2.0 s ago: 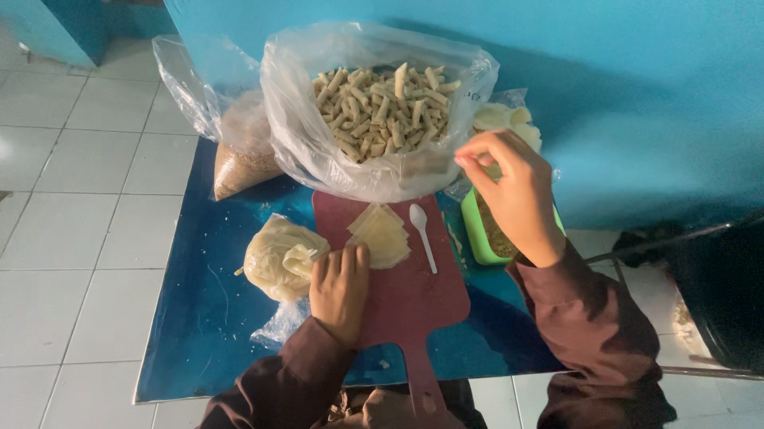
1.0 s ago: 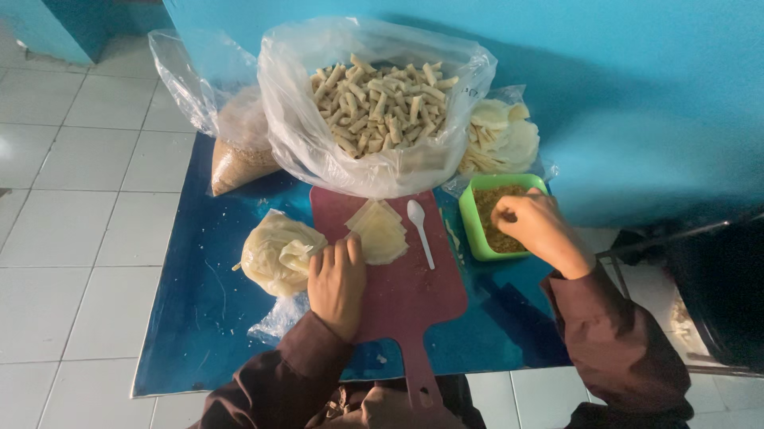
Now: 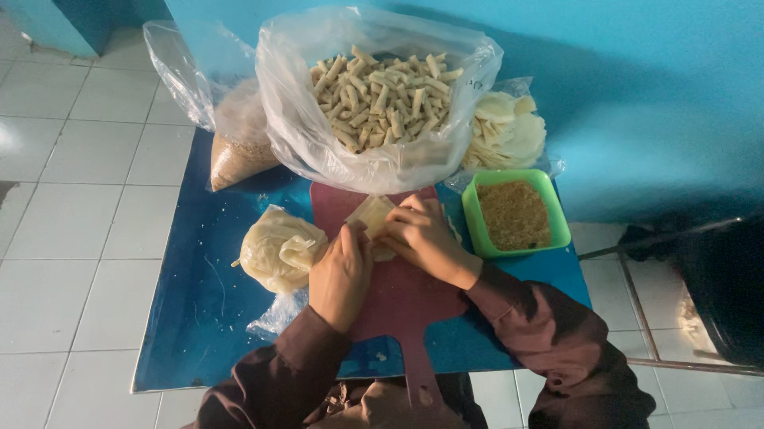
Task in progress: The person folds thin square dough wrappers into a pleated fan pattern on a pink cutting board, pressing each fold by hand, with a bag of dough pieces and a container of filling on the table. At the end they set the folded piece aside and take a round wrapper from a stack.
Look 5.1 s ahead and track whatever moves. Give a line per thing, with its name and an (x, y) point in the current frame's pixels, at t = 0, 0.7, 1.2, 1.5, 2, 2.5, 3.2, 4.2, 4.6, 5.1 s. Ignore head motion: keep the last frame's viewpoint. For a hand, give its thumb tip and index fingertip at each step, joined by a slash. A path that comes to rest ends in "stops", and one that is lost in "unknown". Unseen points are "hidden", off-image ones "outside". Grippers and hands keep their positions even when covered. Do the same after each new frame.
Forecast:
left hand: (367, 243)/(359, 230) (379, 248)/(375, 234) (379, 248)/(373, 233) (372, 262)/(373, 248) (378, 246)/(369, 242) (370, 246)/(370, 241) (369, 251)/(371, 237) (380, 249)/(368, 237) (379, 241)/(367, 238) (373, 239)/(371, 235)
right hand: (379, 244)/(380, 236) (405, 246)/(411, 237) (392, 246)/(385, 237) (397, 254)/(387, 247) (387, 244)/(384, 235) (389, 247)/(385, 236) (393, 239)/(388, 230) (390, 238)/(386, 229) (388, 236)/(386, 230) (392, 235)/(391, 223)

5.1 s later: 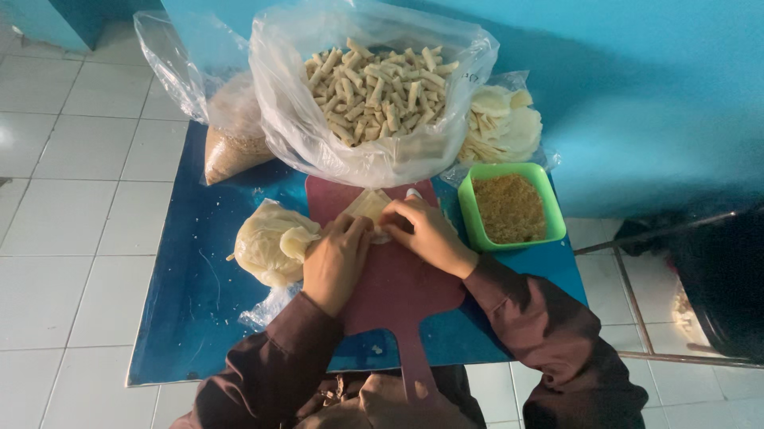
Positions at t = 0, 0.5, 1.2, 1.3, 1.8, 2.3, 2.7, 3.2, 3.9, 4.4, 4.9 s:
thin square dough wrapper: (372, 212) (375, 212) (371, 209) (368, 207) (371, 202) (426, 129) hidden hidden hidden hidden hidden
left hand: (369, 234)/(368, 230) (369, 232)/(367, 228) (365, 245)/(368, 217) (365, 249)/(367, 216) (369, 254)/(371, 231) (370, 249)/(374, 230) (368, 248)/(371, 231) (361, 252)/(362, 226) (353, 243)/(352, 233) (370, 234)/(362, 233) (368, 234)/(366, 226)
right hand: (389, 230)/(387, 218) (387, 236)/(383, 226) (387, 220)/(383, 213) (387, 216)/(380, 206) (381, 213)/(377, 190) (438, 154)/(428, 128) (492, 211)/(491, 201) (493, 220)/(491, 210) (378, 232)/(378, 222) (387, 228)/(389, 220) (404, 230)/(409, 221)

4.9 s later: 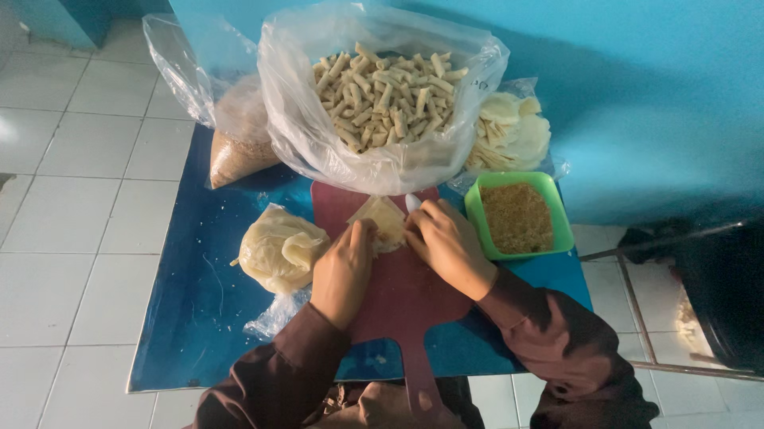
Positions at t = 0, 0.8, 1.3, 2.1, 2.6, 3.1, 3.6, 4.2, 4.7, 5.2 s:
thin square dough wrapper: (383, 223) (381, 226) (380, 224) (378, 220) (378, 214) (377, 212) (377, 213) (377, 210) stops
left hand: (372, 239)/(370, 231) (361, 250)/(369, 233) (377, 240)/(375, 220) (367, 257)/(377, 241) (372, 234)/(368, 230) (372, 235)/(371, 231) (363, 244)/(373, 224) (363, 233)/(368, 222) (365, 228)/(369, 220) (360, 232)/(367, 216)
right hand: (408, 235)/(413, 227) (400, 236)/(407, 227) (392, 236)/(393, 224) (398, 246)/(383, 236) (388, 235)/(386, 225) (390, 232)/(389, 222) (390, 239)/(387, 227) (386, 232)/(386, 223) (387, 222)/(387, 212) (383, 221)/(383, 214)

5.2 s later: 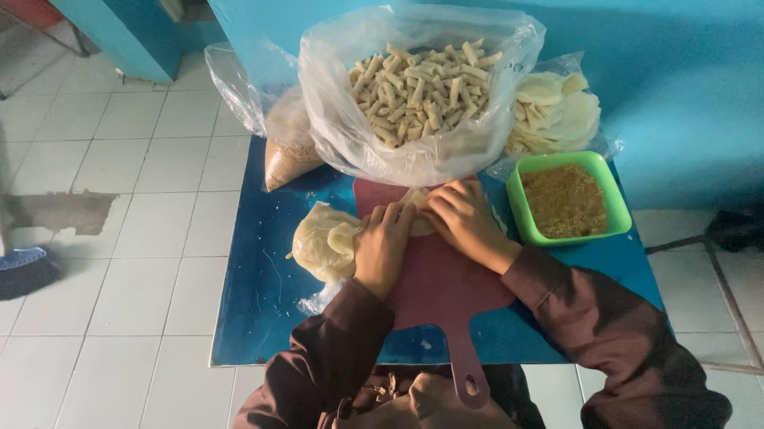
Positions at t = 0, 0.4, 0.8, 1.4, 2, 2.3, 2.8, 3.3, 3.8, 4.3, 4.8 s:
thin square dough wrapper: (418, 201) (417, 194) (416, 193) (428, 187) (420, 187) (425, 181) (429, 178) (422, 67) hidden hidden hidden
left hand: (404, 227)/(411, 210) (412, 219)/(410, 195) (413, 238)/(418, 215) (418, 239)/(422, 223) (418, 242)/(423, 223) (420, 242)/(423, 224) (420, 243)/(423, 223) (418, 237)/(418, 216) (395, 234)/(391, 216) (392, 232)/(390, 224) (398, 223)/(395, 222)
right hand: (426, 215)/(426, 207) (431, 208)/(424, 197) (426, 210)/(420, 193) (441, 195)/(437, 190) (429, 194)/(431, 186) (431, 183)/(433, 175) (433, 184)/(435, 178) (502, 129)/(507, 118) (528, 203)/(526, 189) (549, 178)/(549, 176) (417, 215)/(418, 207)

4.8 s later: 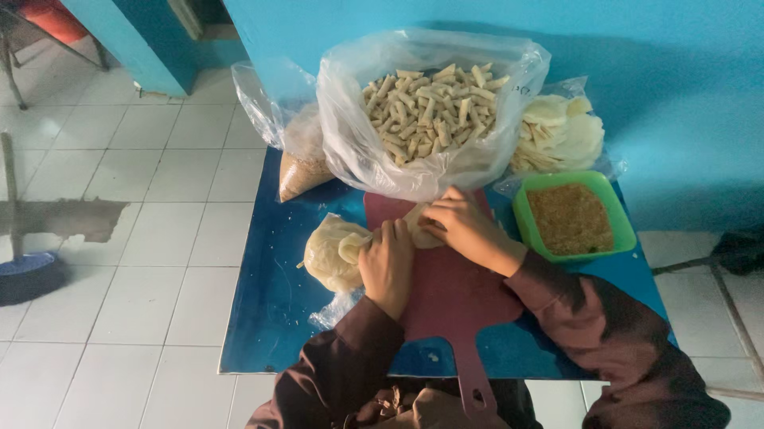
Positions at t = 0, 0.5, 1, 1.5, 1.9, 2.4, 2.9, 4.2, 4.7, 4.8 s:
left hand: (404, 237)/(401, 236) (417, 232)/(409, 229) (416, 230)/(410, 224) (417, 228)/(410, 223) (418, 231)/(416, 224) (424, 237)/(421, 221) (411, 235)/(409, 227) (415, 236)/(419, 229) stops
right hand: (423, 230)/(424, 221) (429, 237)/(423, 226) (440, 234)/(425, 222) (433, 230)/(435, 224) (448, 232)/(453, 226) (435, 232)/(440, 221) (431, 240)/(428, 232) (435, 233)/(430, 224) stops

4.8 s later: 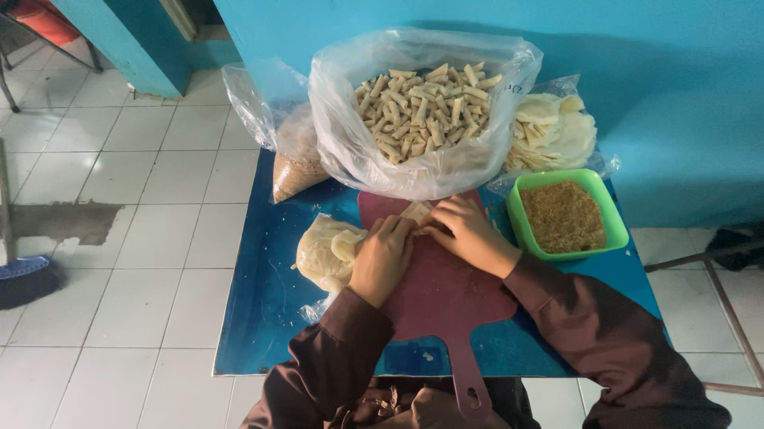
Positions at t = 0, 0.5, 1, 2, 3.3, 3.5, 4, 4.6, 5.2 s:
left hand: (412, 235)/(414, 229) (417, 231)/(412, 228) (413, 238)/(412, 228) (416, 235)/(410, 227) (407, 227)/(401, 221) (413, 232)/(400, 223) (413, 225)/(407, 220) (411, 227)/(407, 218) (413, 215)/(400, 215)

